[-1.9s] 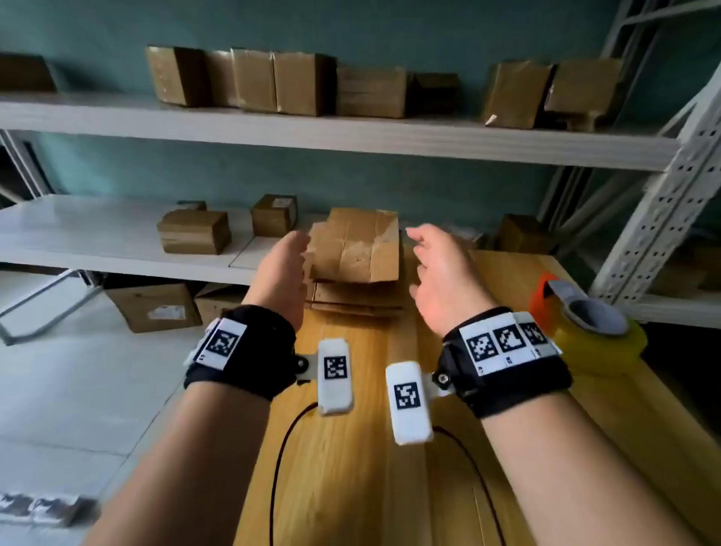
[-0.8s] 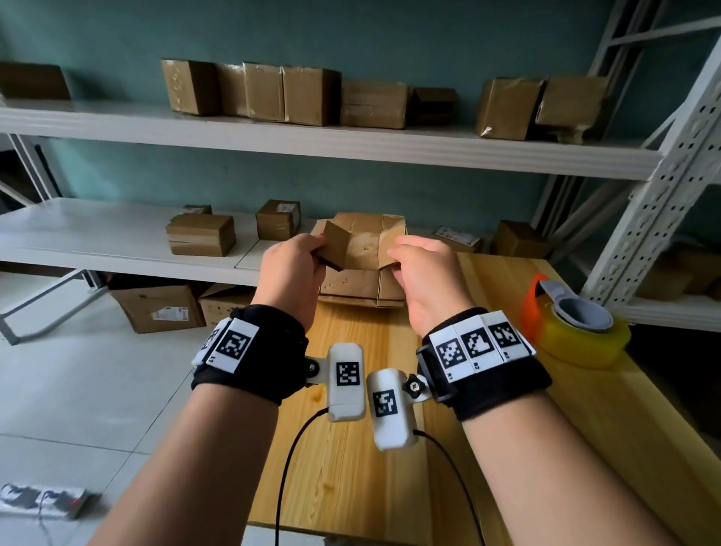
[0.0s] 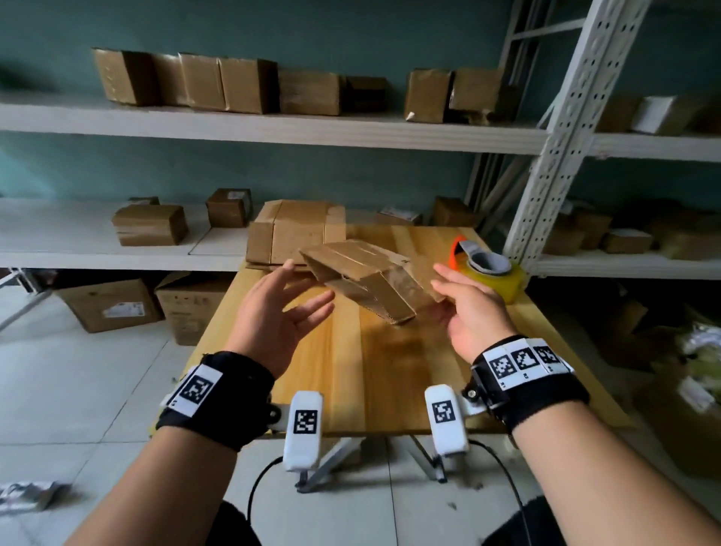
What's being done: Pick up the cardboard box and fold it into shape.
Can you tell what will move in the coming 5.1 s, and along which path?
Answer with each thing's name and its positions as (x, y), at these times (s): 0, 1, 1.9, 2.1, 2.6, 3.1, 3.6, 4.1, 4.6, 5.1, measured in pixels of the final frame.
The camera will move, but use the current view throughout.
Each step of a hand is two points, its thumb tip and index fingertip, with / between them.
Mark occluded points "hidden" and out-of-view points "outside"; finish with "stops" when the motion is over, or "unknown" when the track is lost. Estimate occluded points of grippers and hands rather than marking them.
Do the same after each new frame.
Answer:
small brown cardboard box: (370, 278) (344, 294) (374, 302) (370, 298) (372, 299) (378, 294) (377, 295) (377, 293) (386, 296) (381, 305)
left hand: (299, 262)/(304, 264) (304, 298)/(277, 289) (320, 291)/(318, 288) (309, 282)/(321, 283) (314, 278)/(322, 282) (323, 271)/(340, 281) (318, 258)/(340, 274) (328, 284)/(336, 291) (341, 300)/(320, 270) (349, 299)/(332, 285)
right hand: (432, 288)/(432, 267) (403, 314)/(405, 278) (416, 286)/(429, 280) (413, 286)/(430, 283) (419, 280)/(421, 282) (424, 284)/(413, 291) (427, 285)/(419, 306) (431, 285)/(419, 290) (436, 299)/(425, 299) (419, 303)/(417, 283)

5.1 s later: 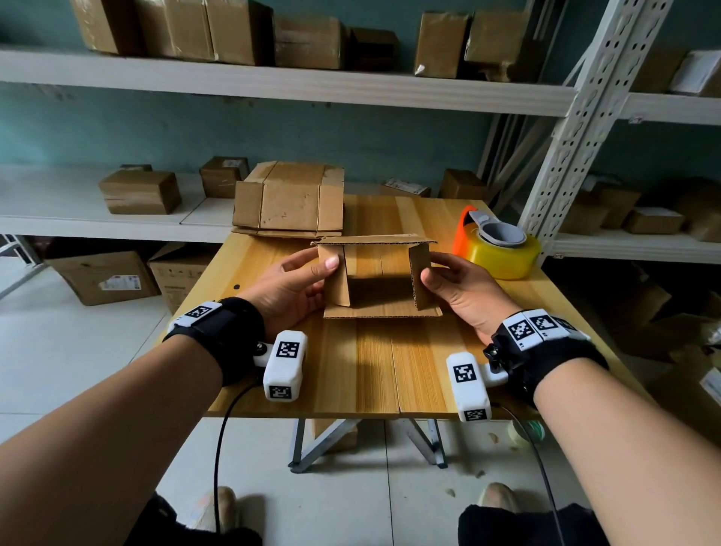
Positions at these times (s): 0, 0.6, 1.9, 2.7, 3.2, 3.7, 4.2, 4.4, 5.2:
small brown cardboard box: (379, 276) (385, 274) (390, 268) (383, 265) (384, 266) (382, 267) (383, 268) (379, 278) (387, 297)
left hand: (341, 265)/(326, 254) (342, 262)/(345, 261) (369, 235)/(368, 242) (352, 248)/(353, 235) (358, 248)/(356, 238) (354, 250)/(355, 238) (352, 250)/(355, 231) (338, 250)/(359, 235) (355, 264)/(364, 264)
right hand: (421, 273)/(421, 253) (415, 262)/(415, 256) (424, 253)/(412, 258) (453, 279)/(433, 237) (444, 284)/(403, 244) (419, 303)/(409, 250) (418, 279)/(416, 251) (427, 247)/(416, 257) (444, 270)/(405, 256)

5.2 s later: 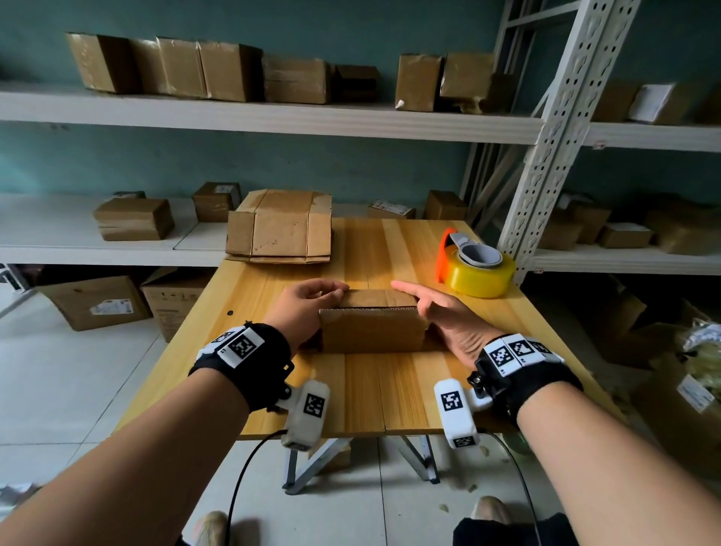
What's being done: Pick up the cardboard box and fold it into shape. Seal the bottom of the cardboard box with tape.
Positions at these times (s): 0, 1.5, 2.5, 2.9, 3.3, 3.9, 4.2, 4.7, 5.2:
small brown cardboard box: (373, 320) (389, 309) (350, 278) stops
orange tape dispenser with yellowish tape roll: (477, 267) (477, 267) (439, 279) (431, 274) (428, 305) (395, 312) (366, 326) (371, 337) (378, 339)
left hand: (342, 289)/(350, 289) (375, 277)/(387, 290) (360, 266)/(375, 270) (354, 263)/(366, 269) (349, 260)/(364, 270) (354, 258)/(367, 274) (330, 261)/(347, 291) (330, 313)/(347, 317) (329, 298)/(344, 307)
right hand: (421, 296)/(388, 281) (394, 291)/(386, 283) (427, 276)/(452, 260) (434, 223)/(429, 249) (422, 260)/(423, 277) (396, 287)/(397, 289) (356, 312)/(370, 287) (373, 328)/(381, 290) (380, 333)/(384, 295)

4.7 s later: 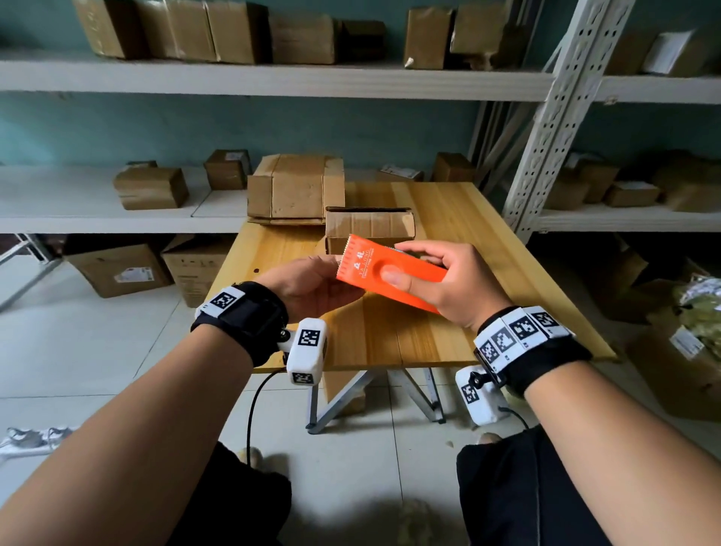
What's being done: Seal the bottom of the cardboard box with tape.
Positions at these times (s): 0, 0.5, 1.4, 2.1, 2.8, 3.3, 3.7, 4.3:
orange tape dispenser with yellowish tape roll: (394, 276) (400, 277) (412, 283) (407, 280) (446, 286) (449, 292) (456, 288) (458, 269)
strip of clear tape: hidden hidden hidden hidden (349, 258) (345, 260) (350, 254) (395, 253)
left hand: (351, 266)/(366, 269) (349, 253)/(362, 261) (363, 271)/(381, 274) (358, 257)/(369, 264) (300, 240)/(308, 248) (291, 240)/(298, 246) (291, 232)/(297, 239) (372, 249)/(369, 253)
right hand: (393, 273)/(397, 243) (399, 277)/(401, 247) (411, 281)/(413, 250) (407, 285)/(411, 245) (444, 299)/(445, 256) (449, 305)/(448, 261) (453, 301)/(457, 258) (444, 267)/(466, 242)

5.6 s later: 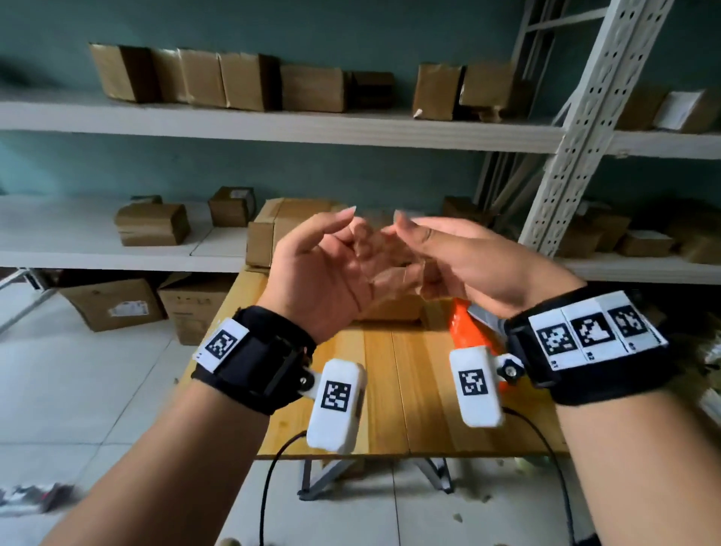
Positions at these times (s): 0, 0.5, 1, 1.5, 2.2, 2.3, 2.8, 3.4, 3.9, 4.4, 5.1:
strip of clear tape: (392, 268) (381, 266) (378, 206) (385, 221) (387, 253) (390, 254) (376, 267) (366, 275) (364, 280) (365, 284) (366, 288)
left hand: (357, 214)/(364, 235) (342, 214)/(330, 232) (319, 205)/(326, 204) (333, 216)/(330, 210) (341, 239)/(341, 235) (343, 245)/(343, 241) (337, 261)/(339, 256) (331, 271)/(328, 269) (328, 277)/(321, 279) (330, 286)/(323, 288) (334, 283)/(319, 291)
right hand: (397, 225)/(378, 243) (409, 252)/(418, 265) (435, 216)/(453, 214) (436, 228)/(438, 236) (430, 245)/(431, 250) (431, 243)/(437, 251) (401, 253)/(415, 263) (394, 259)/(416, 270) (394, 262)/(417, 272) stops

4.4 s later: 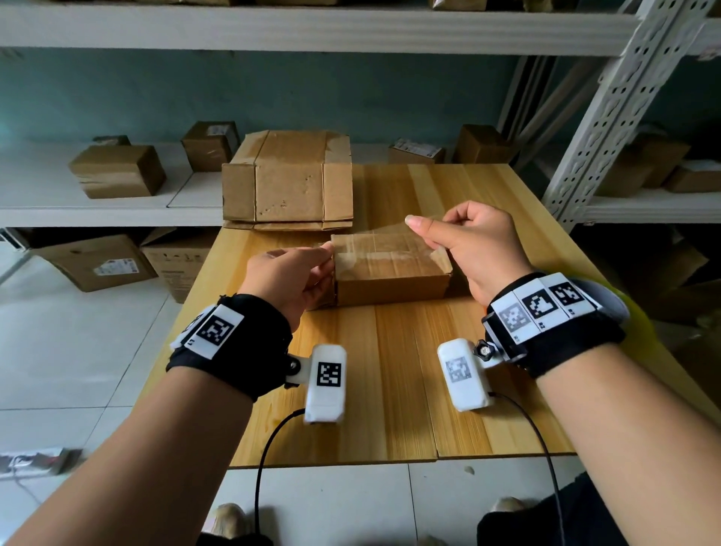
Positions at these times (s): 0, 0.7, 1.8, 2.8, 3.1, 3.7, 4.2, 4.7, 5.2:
small brown cardboard box: (390, 269) (386, 278) (379, 278) (378, 279) (379, 280) (376, 284) (376, 287) (383, 286) (387, 281)
strip of clear tape: (374, 242) (377, 247) (383, 246) (383, 256) (386, 257) (385, 260) stops
left hand: (330, 245)/(322, 247) (335, 242)/(317, 252) (361, 236)/(338, 243) (393, 280)/(350, 241) (392, 279)/(354, 237) (390, 278)/(355, 235) (390, 284)/(354, 237) (353, 231)/(350, 235) (342, 242)/(350, 241)
right hand: (410, 218)/(442, 224) (414, 218)/(445, 225) (423, 215)/(430, 237) (417, 220)/(434, 241) (424, 227)/(438, 244) (425, 230)/(437, 250) (431, 237)/(440, 257) (430, 238)/(439, 255) (429, 248)/(434, 270)

